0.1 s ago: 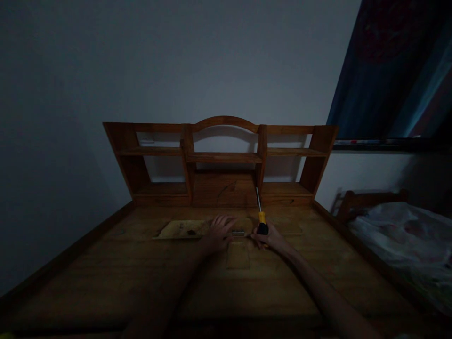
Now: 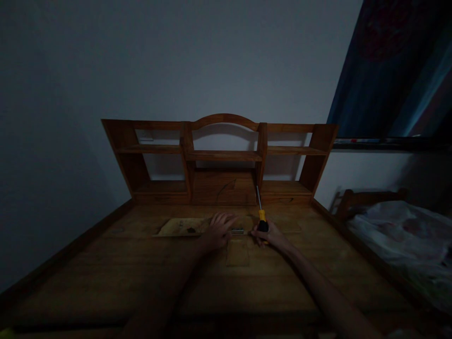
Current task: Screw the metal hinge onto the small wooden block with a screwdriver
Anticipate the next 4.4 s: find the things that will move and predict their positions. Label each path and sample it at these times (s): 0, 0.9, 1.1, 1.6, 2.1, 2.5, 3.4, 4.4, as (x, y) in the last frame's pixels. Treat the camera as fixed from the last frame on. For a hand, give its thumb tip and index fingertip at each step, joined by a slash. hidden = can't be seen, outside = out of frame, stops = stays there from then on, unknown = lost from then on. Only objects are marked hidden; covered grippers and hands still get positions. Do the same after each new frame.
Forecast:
yellow and black screwdriver: (262, 216) (257, 222) (257, 223) (259, 222) (259, 224) (256, 229) (257, 228) (258, 224)
left hand: (232, 234)/(240, 217) (237, 240)/(238, 216) (238, 244)/(239, 216) (238, 263)/(243, 223) (238, 264)/(243, 222) (237, 236)/(239, 216) (232, 231)/(235, 215) unknown
right hand: (252, 233)/(257, 229) (253, 239)/(250, 227) (253, 240)/(249, 233) (254, 237)/(251, 236) (258, 244)/(251, 234) (259, 251)/(251, 244) (261, 247)/(254, 239) (260, 242)/(259, 233)

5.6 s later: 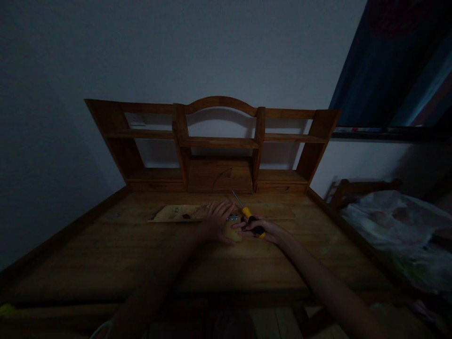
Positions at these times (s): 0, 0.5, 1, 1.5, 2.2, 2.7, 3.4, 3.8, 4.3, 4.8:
left hand: (235, 246)/(236, 205) (187, 196)/(185, 184) unknown

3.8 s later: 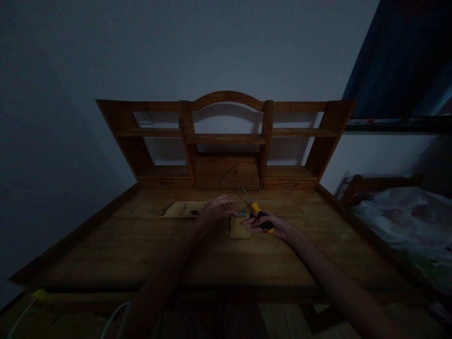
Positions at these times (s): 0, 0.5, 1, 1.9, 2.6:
yellow and black screwdriver: (256, 208) (256, 210) (261, 209) (239, 173) (240, 187)
left hand: (238, 213)/(238, 203) (235, 225)/(231, 231) (235, 225)/(234, 227) unknown
right hand: (257, 226)/(256, 218) (258, 227)/(256, 217) (263, 226)/(260, 218) (243, 169)/(249, 159) (238, 182)/(244, 172)

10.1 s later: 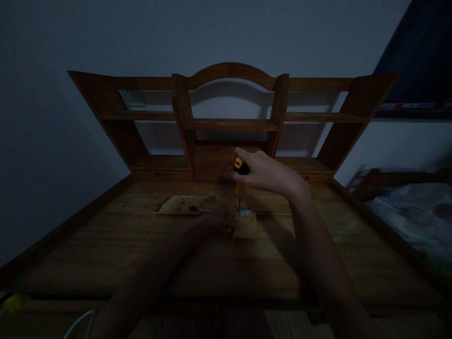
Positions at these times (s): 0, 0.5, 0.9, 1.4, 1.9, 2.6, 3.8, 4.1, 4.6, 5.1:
right hand: (234, 175)/(237, 166) (234, 172)/(240, 164) (233, 172)/(237, 165) (234, 172)/(232, 163) (233, 164)/(239, 163) (231, 166)/(236, 160) (236, 165)/(240, 165) stops

